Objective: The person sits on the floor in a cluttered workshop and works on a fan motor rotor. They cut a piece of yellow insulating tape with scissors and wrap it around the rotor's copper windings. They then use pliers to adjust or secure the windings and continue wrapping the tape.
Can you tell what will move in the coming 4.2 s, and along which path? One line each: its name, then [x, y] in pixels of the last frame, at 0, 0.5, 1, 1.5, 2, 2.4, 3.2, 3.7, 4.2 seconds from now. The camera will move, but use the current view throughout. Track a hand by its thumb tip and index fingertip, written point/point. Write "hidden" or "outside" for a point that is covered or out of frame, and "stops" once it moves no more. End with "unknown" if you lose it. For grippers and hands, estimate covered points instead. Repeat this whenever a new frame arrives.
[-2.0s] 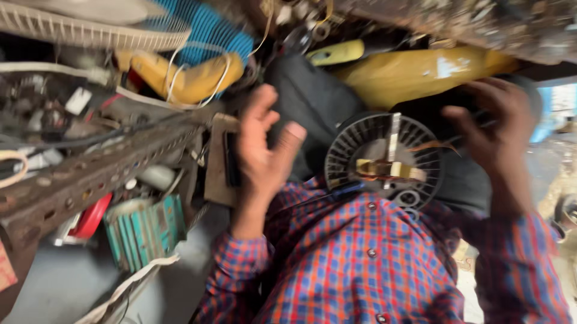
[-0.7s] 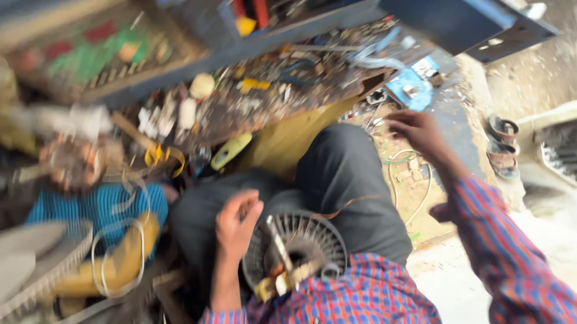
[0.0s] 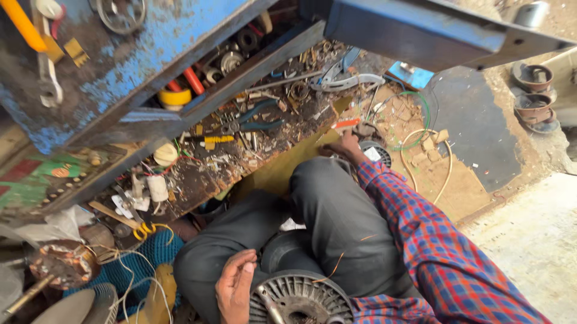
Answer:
large yellow insulating sheet: [284, 167] [314, 138] [373, 133] outside outside outside outside outside outside
grey-handled scissors: [334, 320] [334, 320] [334, 320] [334, 320] hidden hidden outside outside outside
left hand: [248, 260]/[251, 251] [246, 257]/[247, 247] [246, 276]/[237, 267] outside outside outside [188, 311]/[180, 310] outside outside
right hand: [309, 142]/[337, 123] [313, 84]/[305, 85] [405, 150]/[406, 143] outside outside outside/[337, 311] outside outside outside

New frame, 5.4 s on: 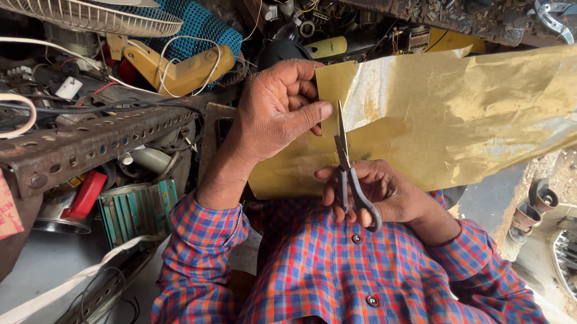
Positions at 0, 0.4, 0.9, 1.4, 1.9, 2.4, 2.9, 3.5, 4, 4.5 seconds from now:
large yellow insulating sheet: [424, 121] [433, 120] [448, 120] [457, 131] [457, 131] [457, 138] [451, 144] [432, 140] stops
grey-handled scissors: [346, 167] [349, 164] [350, 161] [348, 163] [335, 162] [332, 156] [328, 159] [340, 159] [331, 163] [333, 163]
small yellow insulating strip: hidden hidden hidden hidden hidden [324, 138] [315, 116] [305, 99] [305, 104] [306, 104]
left hand: [326, 105]/[329, 74] [333, 104]/[334, 72] [338, 120]/[341, 91] [338, 110]/[339, 96] [324, 116]/[324, 98] [323, 119]/[323, 101] [343, 116]/[342, 107] [331, 87]/[328, 81] [330, 92]/[324, 95] [330, 93]/[325, 95]
right hand: [363, 222]/[321, 176] [362, 221]/[325, 173] [350, 205]/[327, 164] [337, 207]/[328, 176] [328, 203]/[319, 174] [323, 201]/[315, 167] [320, 199]/[319, 180] [340, 199]/[320, 169] [325, 206]/[309, 167] [326, 206]/[311, 169]

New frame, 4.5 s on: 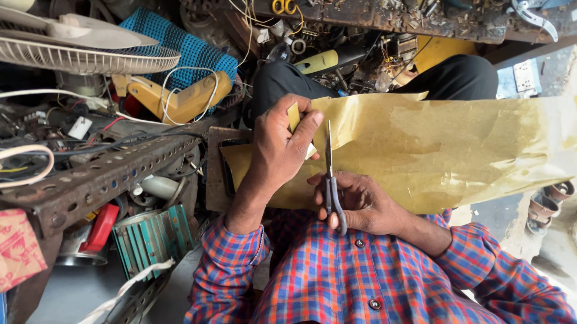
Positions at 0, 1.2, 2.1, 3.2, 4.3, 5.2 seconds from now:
large yellow insulating sheet: [424, 148] [417, 150] [430, 157] [423, 155] [155, 26] [199, 31]
grey-handled scissors: [330, 178] [331, 185] [339, 174] [343, 173] [398, 191] [398, 191]
small yellow insulating strip: [298, 124] [291, 125] [306, 139] hidden hidden hidden
small yellow insulating strip: hidden hidden [332, 147] [322, 155] [151, 70] [384, 173]
left hand: [319, 112]/[315, 114] [316, 114]/[312, 115] [331, 133]/[329, 133] [328, 143]/[325, 142] [160, 46]/[155, 53] [367, 187]/[364, 172]
right hand: [327, 221]/[311, 185] [335, 231]/[312, 195] [332, 213]/[320, 180] [337, 217]/[328, 192] [393, 167]/[401, 138] [410, 181]/[406, 176]

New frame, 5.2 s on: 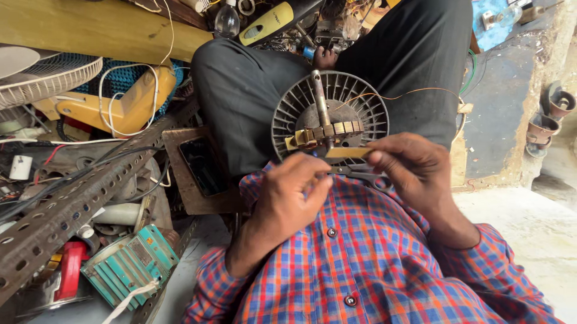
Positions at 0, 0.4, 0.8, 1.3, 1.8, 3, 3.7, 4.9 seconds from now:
fan motor rotor with shaft: [326, 133] [326, 133] [326, 133] [326, 133] [322, 134] [353, 133] [356, 133] [359, 135]
small yellow insulating strip: [348, 153] [345, 148] [344, 145] [341, 139] [347, 128] hidden hidden hidden
left hand: [328, 176]/[321, 162] [328, 151]/[323, 142] [348, 156]/[336, 137] [335, 147]/[334, 133] [338, 140]/[313, 93] [340, 138]/[334, 139] [335, 135]/[326, 141] [339, 141]/[324, 144]
right hand: [377, 156]/[372, 151] [365, 155]/[367, 146] [356, 157]/[358, 141] [347, 154]/[355, 138] [345, 140]/[356, 99] [339, 151]/[340, 104] [339, 152]/[339, 107] [342, 149]/[343, 109]

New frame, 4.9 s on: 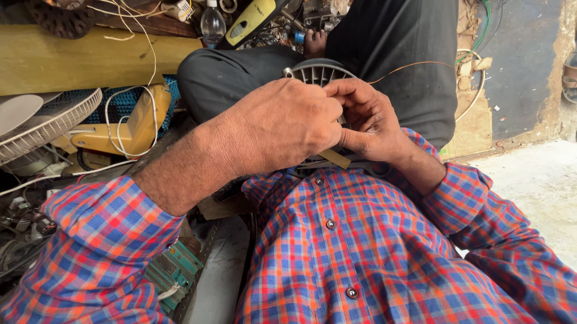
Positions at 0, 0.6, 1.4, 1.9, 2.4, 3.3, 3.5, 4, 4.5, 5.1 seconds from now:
fan motor rotor with shaft: [341, 120] [307, 121] [302, 125] [308, 124] [305, 129] stops
small yellow insulating strip: [334, 158] [334, 158] [334, 158] [334, 158] [334, 158] [334, 158] [334, 158] [322, 148] [313, 163] [310, 146]
small yellow insulating strip: hidden hidden [310, 127] [319, 122] [341, 118] [339, 112] stops
left hand: [323, 129]/[309, 135] [328, 148]/[323, 146] [327, 128]/[315, 98] [330, 133]/[324, 122] [292, 140]/[272, 118] [284, 154]/[256, 136] [296, 163]/[288, 160] [312, 171]/[307, 168] [307, 160]/[303, 153] [318, 153]/[299, 142]
right hand: [330, 136]/[324, 94] [329, 135]/[323, 97] [333, 130]/[331, 112] [334, 126]/[334, 114] [344, 124]/[344, 108] [337, 162]/[336, 152] [339, 163]/[341, 148] [336, 164]/[344, 139] [333, 158]/[329, 152] [328, 149]/[328, 135]

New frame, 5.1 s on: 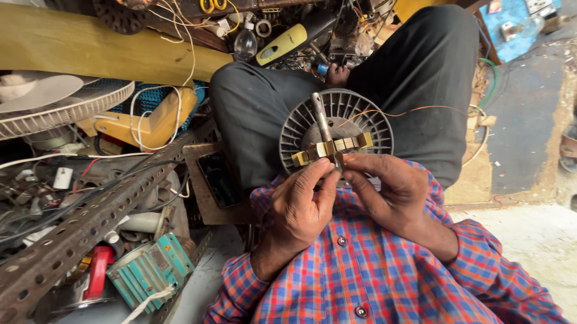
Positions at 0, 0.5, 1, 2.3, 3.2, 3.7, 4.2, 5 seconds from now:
fan motor rotor with shaft: [331, 148] [331, 148] [329, 147] [345, 146] [349, 147] [322, 149] [332, 128] [332, 132]
small yellow insulating strip: [339, 165] [337, 155] [313, 150] hidden hidden hidden hidden hidden
left hand: [340, 174]/[326, 160] [343, 179]/[329, 160] [330, 160]/[328, 153] [335, 156]/[327, 158] [330, 171]/[326, 166] [335, 160]/[318, 125] [338, 152]/[337, 147] [337, 142]/[333, 135]
right hand: [349, 173]/[352, 159] [351, 173]/[357, 144] [347, 174]/[362, 141] [337, 165]/[334, 115] [342, 166]/[335, 129] [345, 158]/[337, 144] [343, 147]/[346, 136] [347, 143]/[348, 131]

